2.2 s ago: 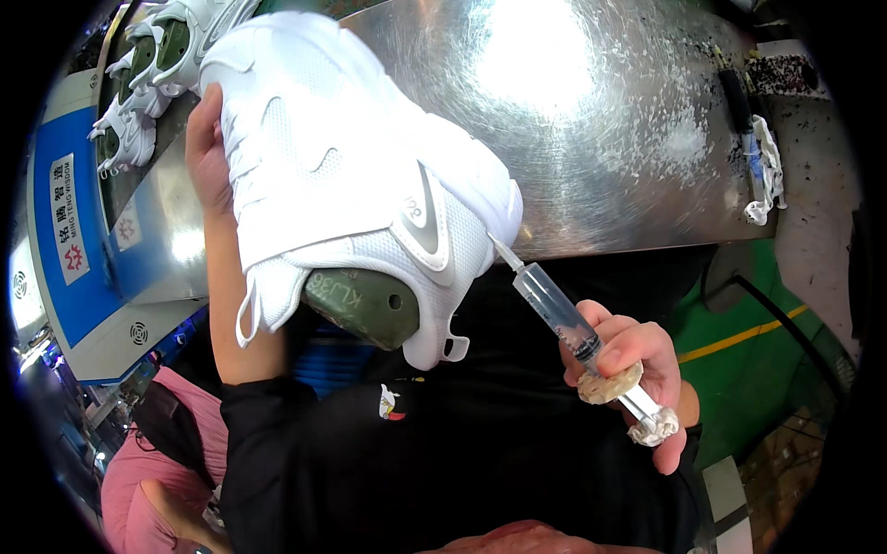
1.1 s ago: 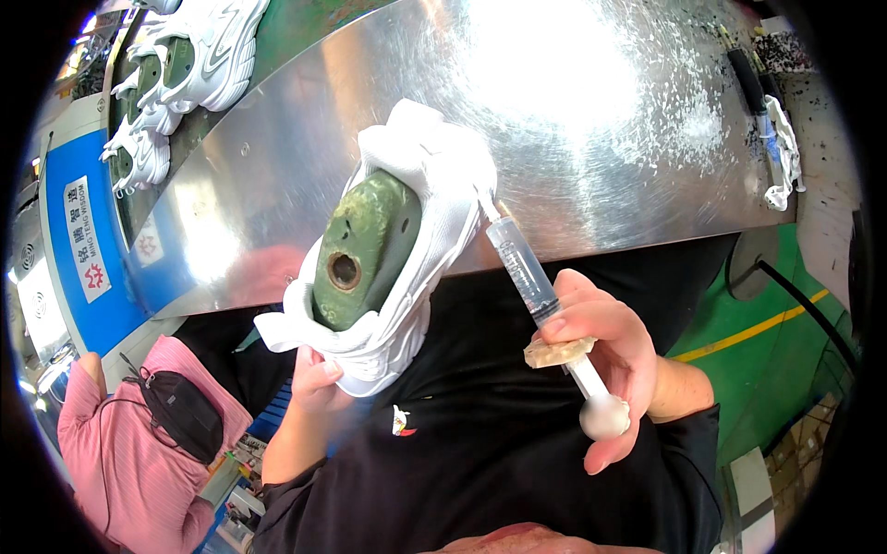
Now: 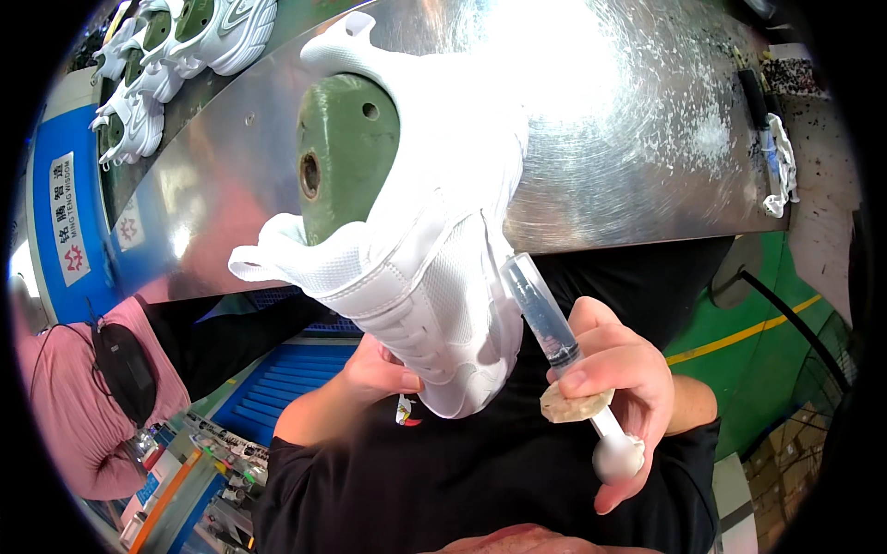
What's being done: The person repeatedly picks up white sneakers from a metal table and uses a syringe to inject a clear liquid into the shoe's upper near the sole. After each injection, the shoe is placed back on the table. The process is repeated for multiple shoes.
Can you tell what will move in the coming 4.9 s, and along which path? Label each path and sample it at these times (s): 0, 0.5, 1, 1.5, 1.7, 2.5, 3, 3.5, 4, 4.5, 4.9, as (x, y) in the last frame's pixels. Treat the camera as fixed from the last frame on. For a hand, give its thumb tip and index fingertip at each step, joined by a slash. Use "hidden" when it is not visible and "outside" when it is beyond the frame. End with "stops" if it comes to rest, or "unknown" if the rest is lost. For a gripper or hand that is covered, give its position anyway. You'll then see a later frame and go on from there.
clear syringe with padded plunger: (559, 346) (580, 404) (670, 472) (677, 439) (664, 424) (703, 157) (701, 143) (709, 192) (723, 222) (743, 262) (827, 303)
white sneaker on green last: (416, 235) (410, 234) (480, 224) (523, 185) (525, 174) (403, 169) outside stops
white sneaker on green last: (224, 30) (224, 30) (224, 30) (224, 30) (224, 30) (224, 30) (224, 30) outside (383, 110) (410, 110) (421, 167)
left hand: (415, 384)/(444, 289) (437, 388)/(486, 295) (540, 360)/(585, 305) (621, 293)/(654, 238) (629, 290)/(661, 240) (380, 323)/(399, 213) (331, 3)/outside outside (284, 131)/(262, 67) (298, 2)/outside (277, 163)/(255, 1)
right hand: (590, 506)/(563, 378) outside/(586, 444) outside/(665, 521) (604, 549)/(648, 472) (587, 499)/(632, 452) (622, 260)/(694, 168) (624, 246)/(696, 150) (642, 319)/(702, 196) (683, 342)/(722, 215) (731, 466)/(748, 250) unknown

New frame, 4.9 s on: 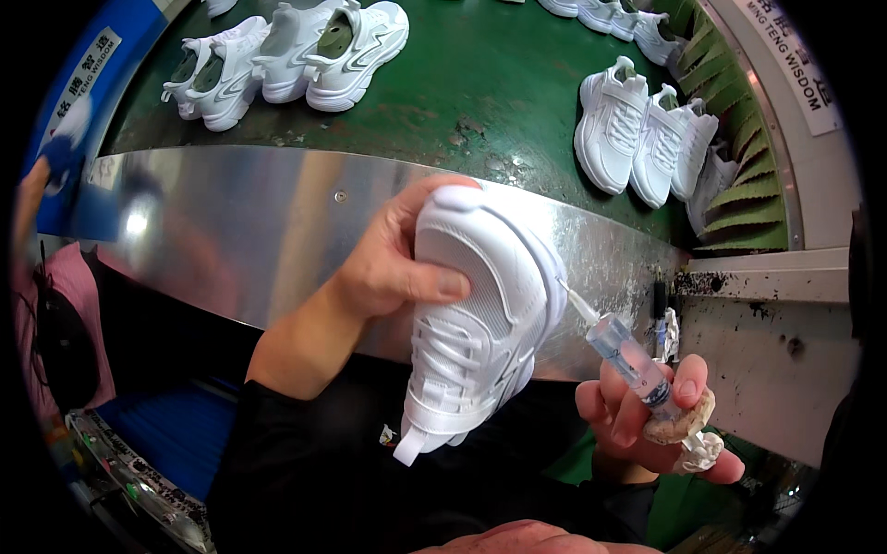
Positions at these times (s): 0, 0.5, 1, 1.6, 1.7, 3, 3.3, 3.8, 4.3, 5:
clear syringe with padded plunger: (644, 379) (624, 375) (628, 371) (606, 367) (600, 364) (555, 415) (547, 426) (534, 418) (513, 399) (506, 404)
white sneaker on green last: (482, 316) (490, 339) (486, 333) (469, 307) (464, 303) (449, 301) (438, 308) (408, 302) (359, 308) (383, 337)
left hand: (458, 294)/(477, 185) (467, 355)/(498, 238) (464, 342)/(488, 218) (445, 273)/(460, 172) (440, 260)/(457, 175) (406, 181)/(456, 178) (398, 164)/(437, 166) (359, 182)/(388, 184) (259, 296)/(268, 277) (360, 437)/(369, 372)
right hand: (741, 472)/(684, 398) (743, 479)/(668, 395) (727, 481)/(679, 375) (690, 468)/(649, 381) (693, 463)/(630, 377) (630, 497)/(569, 428) (618, 499)/(563, 437) (594, 498)/(546, 431) (534, 495)/(521, 415) (523, 507)/(513, 422)

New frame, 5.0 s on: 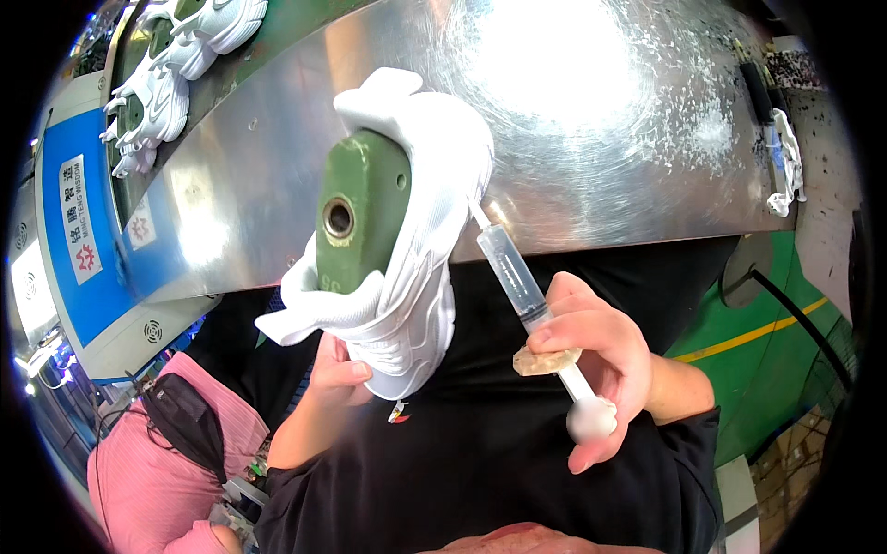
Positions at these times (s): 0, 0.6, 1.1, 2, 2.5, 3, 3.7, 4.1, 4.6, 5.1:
clear syringe with padded plunger: (529, 305) (552, 389) (643, 475) (646, 421) (657, 409) (713, 252) (589, 295) (574, 287) (722, 250) (709, 134)
white sneaker on green last: (388, 235) (383, 236) (429, 233) (482, 171) (469, 142) (455, 211) (440, 213) (436, 213) (445, 219) (369, 89)
left hand: (369, 372)/(384, 283) (421, 372)/(471, 298) (513, 355)/(545, 307) (601, 275)/(632, 229) (616, 268)/(644, 216) (528, 345)/(567, 306) (437, 326)/(478, 282) (433, 326)/(472, 279) (490, 344)/(529, 295) (314, 249)/(338, 179)
right hand: (566, 474)/(534, 342) outside/(549, 423) outside/(626, 533) (562, 492)/(602, 448) (563, 474)/(612, 451) (683, 371)/(734, 238) (741, 535)/(610, 329) (735, 533)/(586, 313) unknown

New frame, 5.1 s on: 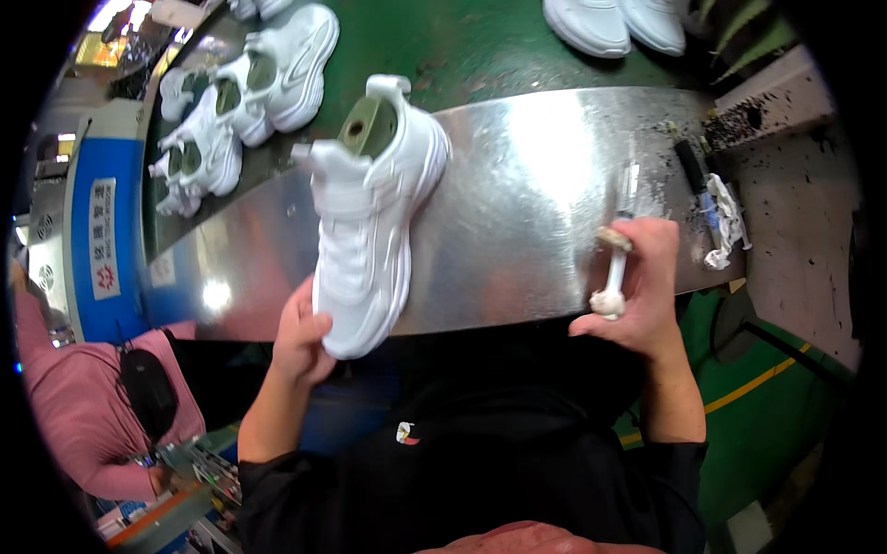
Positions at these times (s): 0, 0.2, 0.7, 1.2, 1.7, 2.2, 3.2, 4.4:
clear syringe with padded plunger: (622, 224) (623, 225) (613, 229) (623, 242) (646, 293) (615, 309) (315, 334) (508, 315)
white sneaker on green last: (371, 215) (463, 40) (535, 6) stops
white sneaker on green last: (294, 66) (294, 66) (294, 66) (313, 65) (376, 195) (428, 188) (399, 292) (367, 255)
left hand: (330, 318)/(349, 269) (419, 89)/(430, 82) (331, 96)/(316, 93) (308, 83)/(273, 58) (305, 208)/(285, 163) (342, 114)/(361, 91) (292, 320)/(296, 193) (270, 217)/(303, 159)
right hand: (569, 328)/(619, 225) (572, 323)/(622, 230) (563, 327)/(615, 235) (574, 339)/(623, 241) (613, 398)/(652, 286) (601, 453)/(632, 300) outside/(251, 348) (666, 470)/(518, 325)

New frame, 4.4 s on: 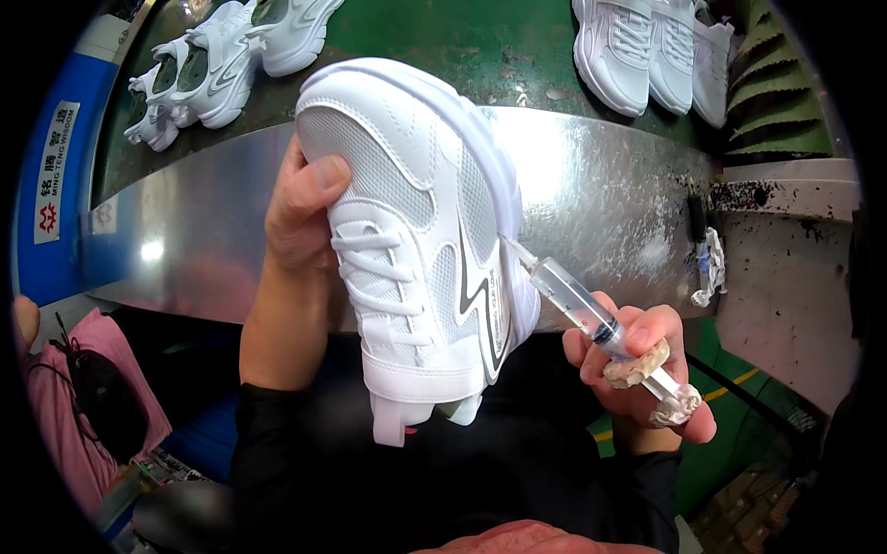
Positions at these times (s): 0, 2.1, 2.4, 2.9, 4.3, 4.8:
clear syringe with padded plunger: (600, 328) (512, 360) (509, 365) (503, 404) (590, 449) (605, 434)
white sneaker on green last: (423, 242) (356, 291) (382, 296) (382, 302) (486, 274) (484, 249)
left hand: (327, 169)/(373, 107) (271, 365)/(272, 306) (339, 410)/(350, 340) (390, 423)/(417, 362) (561, 356)/(586, 326) (572, 346)/(591, 310)
right hand: (714, 445)/(632, 339) (538, 479)/(520, 382) (537, 485)/(517, 387) (549, 520)/(510, 424) (537, 507)/(563, 467) (542, 493)/(581, 461)

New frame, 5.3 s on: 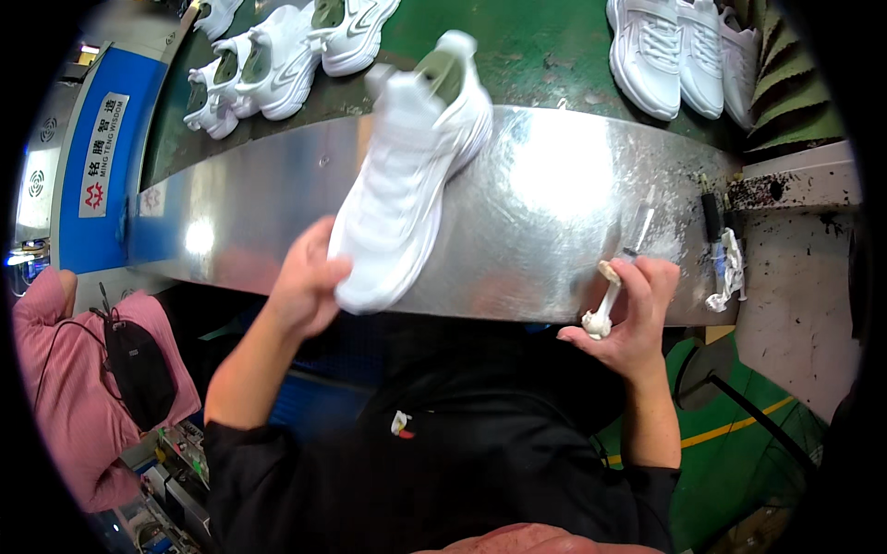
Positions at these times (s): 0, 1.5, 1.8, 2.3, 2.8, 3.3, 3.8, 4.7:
clear syringe with padded plunger: (624, 260) (645, 316) (648, 326) (653, 314) (548, 302) (512, 276) (537, 285) (549, 281)
white sneaker on green last: (409, 180) (585, 34) stops
white sneaker on green last: (356, 30) (380, 186) (402, 189) (371, 213) (395, 256) (391, 266) (374, 244) (362, 214)
left hand: (350, 264)/(365, 218) (376, 288)/(326, 201) (364, 108)/(374, 106) (349, 146)/(372, 88) (360, 256)/(387, 135) (350, 275)/(379, 142) (343, 229)/(376, 117) (332, 173)/(361, 115)
right hand: (563, 331)/(616, 263) (589, 403)/(644, 319) (619, 407)/(660, 312) (703, 502)/(680, 317) unknown

